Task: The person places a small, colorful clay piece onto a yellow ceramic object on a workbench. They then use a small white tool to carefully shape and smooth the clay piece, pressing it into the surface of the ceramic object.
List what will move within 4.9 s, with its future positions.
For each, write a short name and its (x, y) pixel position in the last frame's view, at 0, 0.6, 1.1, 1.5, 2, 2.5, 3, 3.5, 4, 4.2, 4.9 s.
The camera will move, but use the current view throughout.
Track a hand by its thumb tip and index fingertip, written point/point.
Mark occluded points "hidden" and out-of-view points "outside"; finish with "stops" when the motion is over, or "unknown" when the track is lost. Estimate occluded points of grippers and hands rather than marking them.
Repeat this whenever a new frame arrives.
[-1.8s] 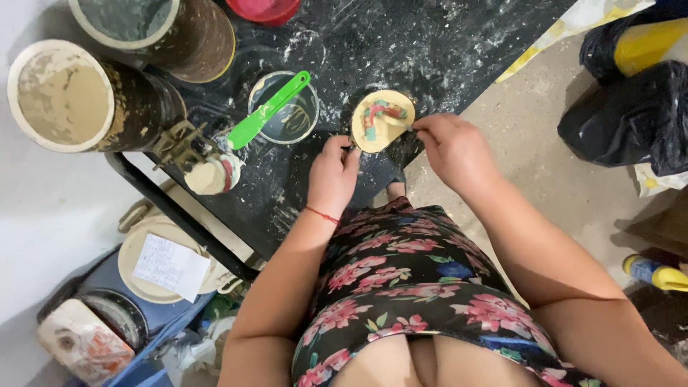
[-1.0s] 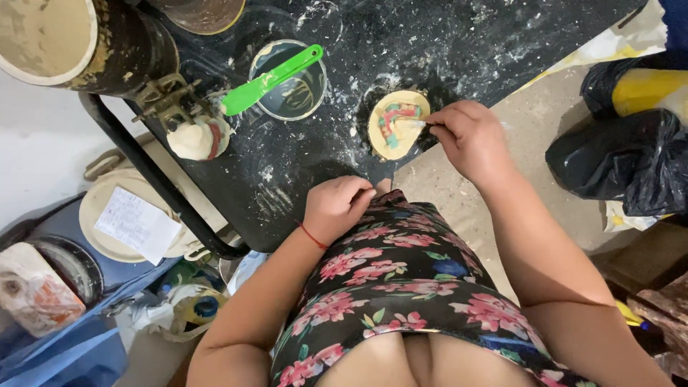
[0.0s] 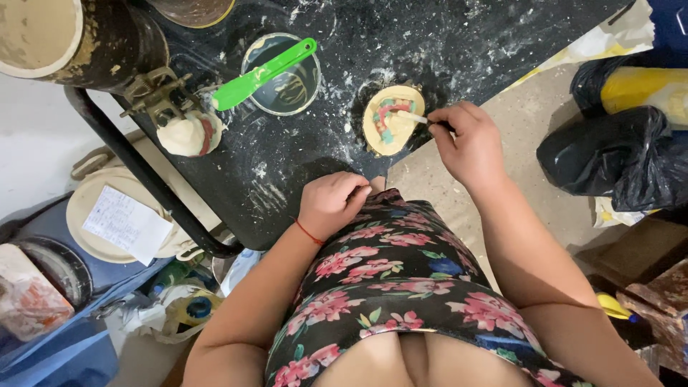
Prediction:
small metal sculpting spatula: (429, 121) (422, 120) (423, 123) (419, 130) (423, 127) (418, 126) (420, 121) (419, 122) (424, 127) (430, 126) (443, 123)
right hand: (433, 126)/(432, 116) (427, 127)/(425, 117) (429, 127)/(427, 118) (426, 135)/(422, 125) (430, 131)/(427, 123) (425, 130)/(420, 122) (428, 125)/(424, 118) (425, 125)/(421, 119) (432, 132)/(427, 124) (440, 129)/(432, 122) (451, 128)/(448, 121)

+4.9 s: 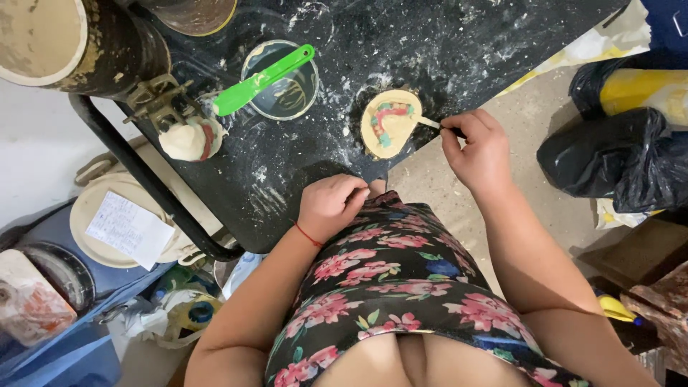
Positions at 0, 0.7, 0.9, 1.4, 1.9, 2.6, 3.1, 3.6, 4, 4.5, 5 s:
small metal sculpting spatula: (440, 126) (438, 129) (436, 143) (421, 155) (398, 170) (315, 98) (331, 90) (320, 105) (340, 104) (419, 136) (417, 132)
left hand: (368, 190)/(364, 186) (367, 190)/(363, 187) (366, 189)/(363, 186) (365, 191)/(362, 187) (364, 194)/(362, 190) (323, 110)/(268, 23) (325, 103)/(266, 28) (299, 111)/(263, 40) (307, 131)/(275, 53) (361, 202)/(364, 181) (359, 200)/(362, 191)
right hand: (448, 131)/(444, 123) (448, 134)/(440, 122) (443, 146)/(436, 135) (425, 161)/(421, 152) (404, 178)/(399, 168) (334, 107)/(319, 96) (342, 89)/(335, 85) (377, 133)/(353, 104) (351, 105)/(347, 96) (422, 140)/(419, 129) (423, 139)/(421, 131)

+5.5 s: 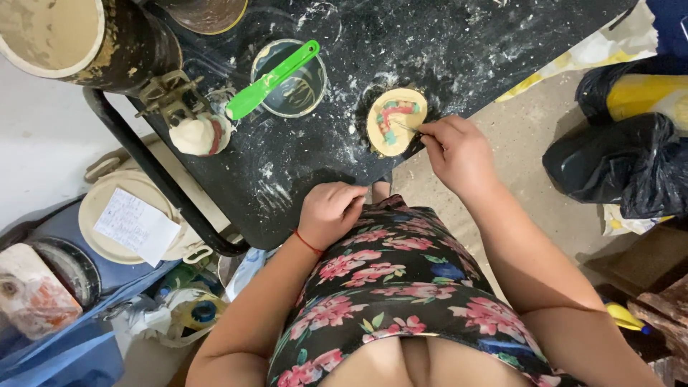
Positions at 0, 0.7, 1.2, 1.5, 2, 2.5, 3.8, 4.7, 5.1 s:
small metal sculpting spatula: (418, 132) (423, 130) (420, 126) (419, 126) (423, 126) (423, 126) (426, 138) (443, 134) (448, 127)
right hand: (427, 137)/(421, 130) (429, 133)/(425, 125) (428, 129)/(423, 122) (426, 131)/(422, 122) (431, 130)/(426, 122) (430, 130)/(427, 122) (432, 143)/(429, 135) (450, 140)/(446, 132) (452, 134)/(450, 124)

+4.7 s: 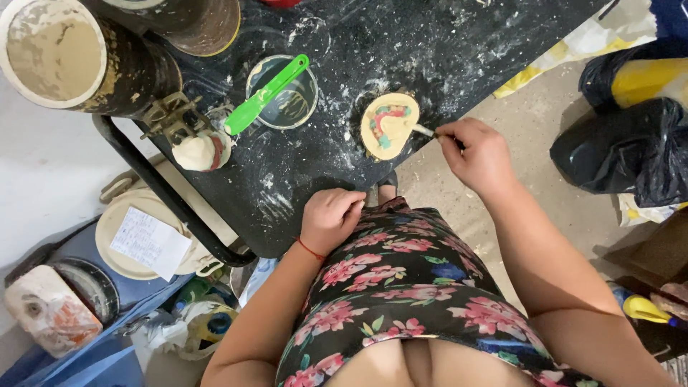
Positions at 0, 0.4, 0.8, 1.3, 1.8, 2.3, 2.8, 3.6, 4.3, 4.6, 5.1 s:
small metal sculpting spatula: (435, 134) (440, 128) (426, 157) (345, 102) (347, 100) (318, 95) (328, 126) (442, 88) (431, 86) (432, 94) (428, 85)
left hand: (361, 201)/(364, 197) (361, 202)/(363, 197) (361, 203)/(364, 198) (324, 133)/(261, 56) (320, 108)/(275, 46) (304, 123)/(268, 56) (314, 144)/(272, 66) (400, 156)/(351, 131) (410, 183)/(382, 173) (405, 185)/(383, 173) (403, 189)/(386, 173)
right hand: (443, 140)/(438, 132) (445, 134)/(442, 125) (429, 159)/(426, 155) (357, 107)/(347, 97) (353, 108)/(351, 99) (379, 123)/(342, 85) (335, 124)/(332, 120) (444, 90)/(440, 87) (431, 86)/(431, 82) (431, 92)/(433, 90) (430, 85)/(428, 81)

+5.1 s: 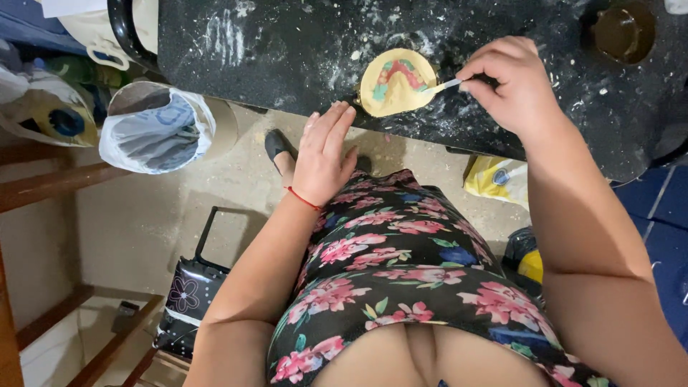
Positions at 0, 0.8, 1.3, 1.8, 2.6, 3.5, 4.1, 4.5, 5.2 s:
small metal sculpting spatula: (457, 81) (448, 78) (453, 67) (458, 74) (456, 77) (453, 82) (457, 79) (464, 53) (449, 36)
left hand: (350, 146)/(351, 112) (347, 150)/(354, 114) (345, 147)/(353, 114) (342, 145)/(352, 115) (341, 146)/(354, 117) (343, 145)/(353, 116) (342, 145)/(353, 117) (345, 146)/(354, 117) (379, 151)/(353, 121)
right hand: (457, 83)/(460, 78) (448, 79)/(450, 74) (458, 64)/(457, 61) (462, 70)/(460, 69) (461, 74)/(460, 74) (457, 78)/(455, 80) (464, 74)/(457, 74) (473, 56)/(462, 48) (445, 29)/(435, 37)

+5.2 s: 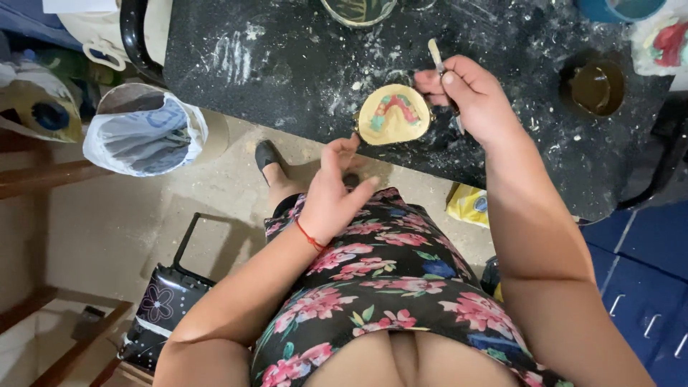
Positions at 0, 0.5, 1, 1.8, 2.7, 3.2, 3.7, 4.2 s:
yellow plaster dental mold with pink and teal arch: (393, 115) (412, 110) stops
small metal sculpting spatula: (445, 81) (468, 120) (461, 75) (463, 133) (448, 128) (465, 115) (468, 99) (473, 104)
left hand: (375, 180)/(353, 150) (421, 140)/(398, 58) (391, 169)/(377, 117) (383, 168)/(386, 129) (374, 174)/(377, 169) stops
right hand: (442, 74)/(433, 80) (471, 125)/(455, 131) (468, 71)/(460, 69) (470, 135)/(464, 133) (424, 130)/(418, 130) (432, 116)/(425, 116) (426, 111)/(419, 113) (432, 111)/(425, 112)

